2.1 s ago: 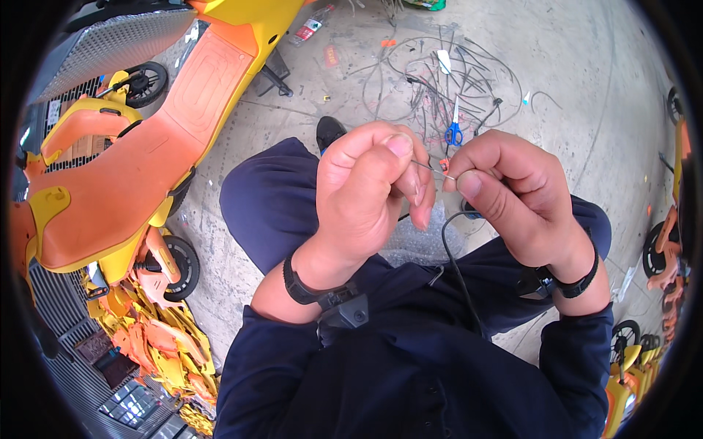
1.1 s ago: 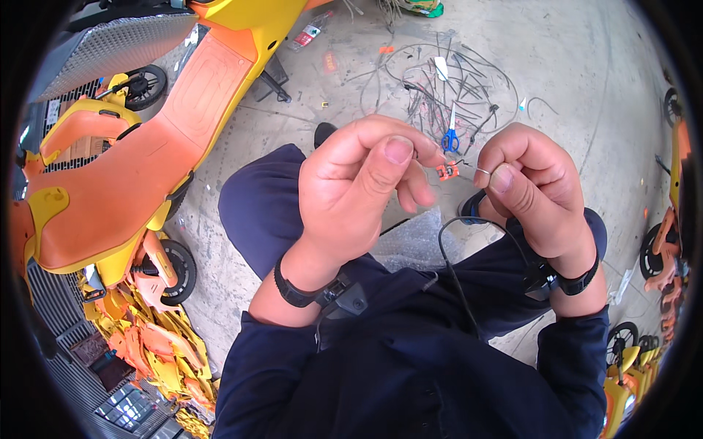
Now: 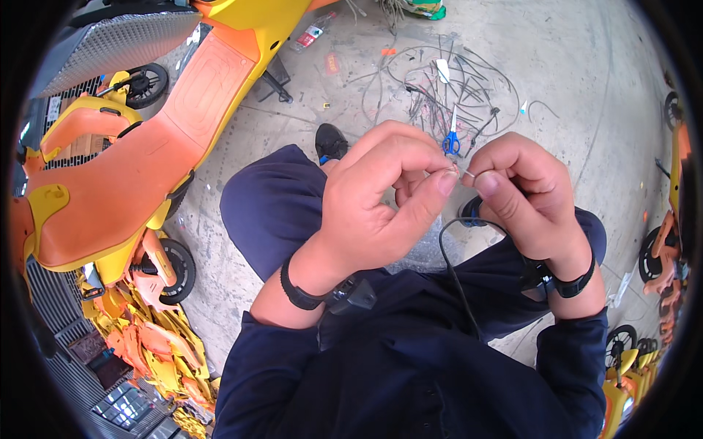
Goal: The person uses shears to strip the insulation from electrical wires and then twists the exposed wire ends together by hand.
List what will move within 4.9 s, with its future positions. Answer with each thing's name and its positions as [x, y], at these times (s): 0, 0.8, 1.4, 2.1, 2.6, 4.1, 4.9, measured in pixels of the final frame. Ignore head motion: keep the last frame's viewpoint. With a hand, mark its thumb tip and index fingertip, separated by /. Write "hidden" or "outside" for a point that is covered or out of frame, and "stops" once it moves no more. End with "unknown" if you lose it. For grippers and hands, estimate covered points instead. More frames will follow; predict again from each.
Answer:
thin black wire: [464, 171] [468, 144] [460, 186] [466, 200] [462, 199] [458, 198] [451, 198]
left hand: [449, 181]/[444, 168] [426, 172]/[452, 146] [442, 193]/[446, 178] [445, 200]/[458, 185] [447, 194]/[453, 179] [438, 197]/[444, 182] [433, 204]/[438, 186]
right hand: [480, 181]/[472, 180] [469, 159]/[457, 164] [472, 189]/[479, 187] [476, 190]/[472, 199] [471, 212]/[456, 219] [474, 202]/[471, 201] [468, 197]/[475, 199]

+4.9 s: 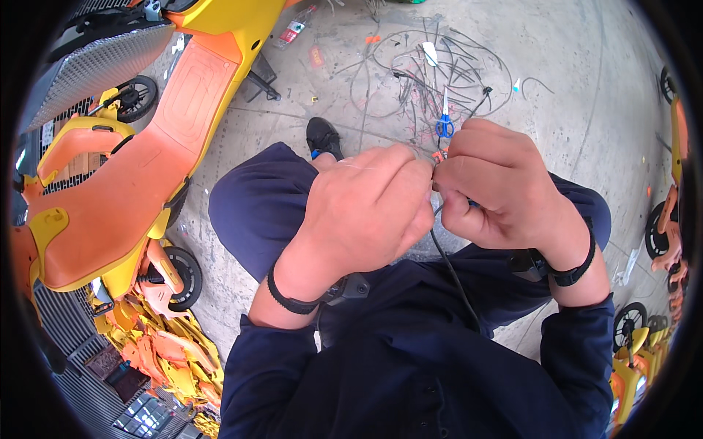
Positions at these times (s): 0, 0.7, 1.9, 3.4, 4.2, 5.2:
thin black wire: [434, 184] [434, 191] [436, 208] [450, 183] [443, 210] [434, 190]
left hand: [417, 192]/[419, 173] [417, 201]/[412, 195] [422, 204]/[419, 197] [432, 197]/[432, 168] [420, 195]/[423, 183] [423, 189]/[425, 162]
right hand: [453, 183]/[460, 184] [454, 202]/[455, 201] [450, 210]/[454, 207] [475, 192]/[468, 202] [458, 224]/[458, 246] [442, 190]/[449, 181]

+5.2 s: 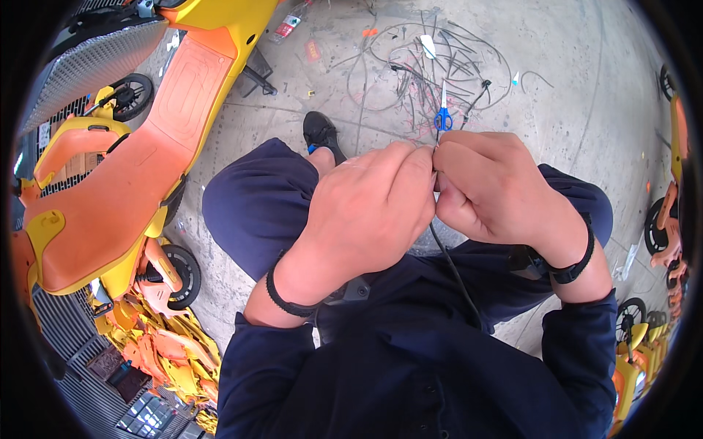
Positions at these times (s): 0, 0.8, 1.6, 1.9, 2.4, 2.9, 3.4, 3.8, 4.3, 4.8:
thin black wire: [435, 184] [426, 191] [431, 200] [432, 202] [433, 206] [442, 184] [433, 178] [426, 173] [432, 168] [399, 169]
left hand: [424, 184]/[425, 155] [411, 202]/[413, 191] [421, 203]/[411, 200] [421, 210]/[412, 204] [426, 213]/[415, 210] [429, 196]/[432, 169] [416, 183]/[419, 163] [408, 173]/[410, 160] [413, 168]/[409, 160] [391, 166]/[388, 164]
right hand: [443, 185]/[450, 175] [443, 210]/[459, 206] [445, 215]/[463, 213] [449, 222]/[466, 217] [453, 225]/[467, 228] [468, 197]/[470, 208] [454, 146]/[433, 190] [444, 176]/[440, 192] [443, 180]/[443, 175] [428, 176]/[419, 173]

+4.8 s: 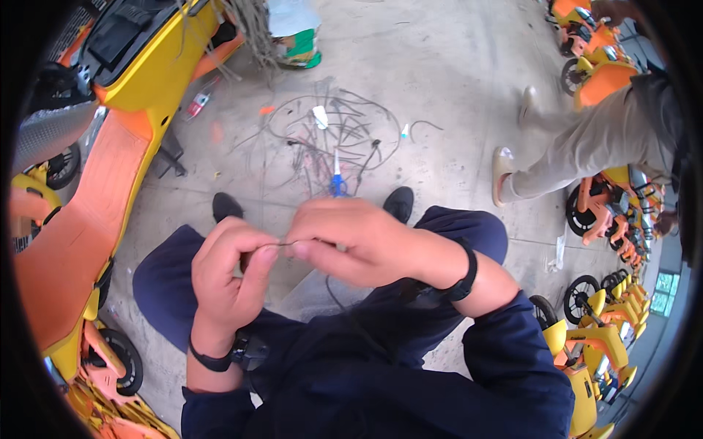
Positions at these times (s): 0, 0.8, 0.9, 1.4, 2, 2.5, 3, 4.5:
thin black wire: [283, 244] [301, 223] [302, 218] [305, 224] [302, 237] [304, 235] [305, 247] [315, 235]
left hand: [278, 242]/[275, 241] [292, 230]/[282, 219] [300, 236]/[291, 221] [293, 233]/[295, 218] [290, 244]/[285, 243] [294, 243]/[289, 242] [293, 255]/[293, 250] [305, 243]/[306, 228]
right hand: [306, 246]/[299, 245] [323, 236]/[314, 237] [321, 232]/[314, 231] [325, 237]/[310, 223] [325, 249]/[312, 240] [328, 248]/[315, 239] [331, 255]/[316, 255] [336, 241]/[326, 254]

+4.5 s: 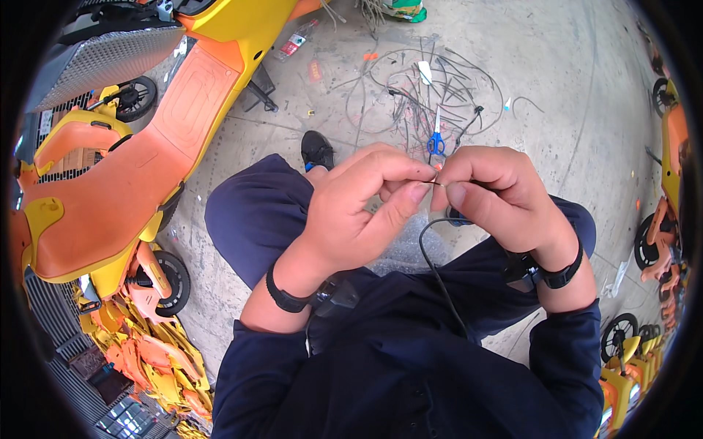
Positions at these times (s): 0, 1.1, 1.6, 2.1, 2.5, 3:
left hand: [420, 188]/[424, 172] [425, 188]/[422, 161] [413, 179]/[416, 160] [416, 182]/[421, 164] [412, 176]/[415, 161] [413, 188]/[414, 175]
right hand: [454, 192]/[440, 204] [444, 190]/[433, 175] [435, 188]/[431, 173] [437, 189]/[435, 175] [437, 192]/[429, 180] [453, 183]/[447, 180]

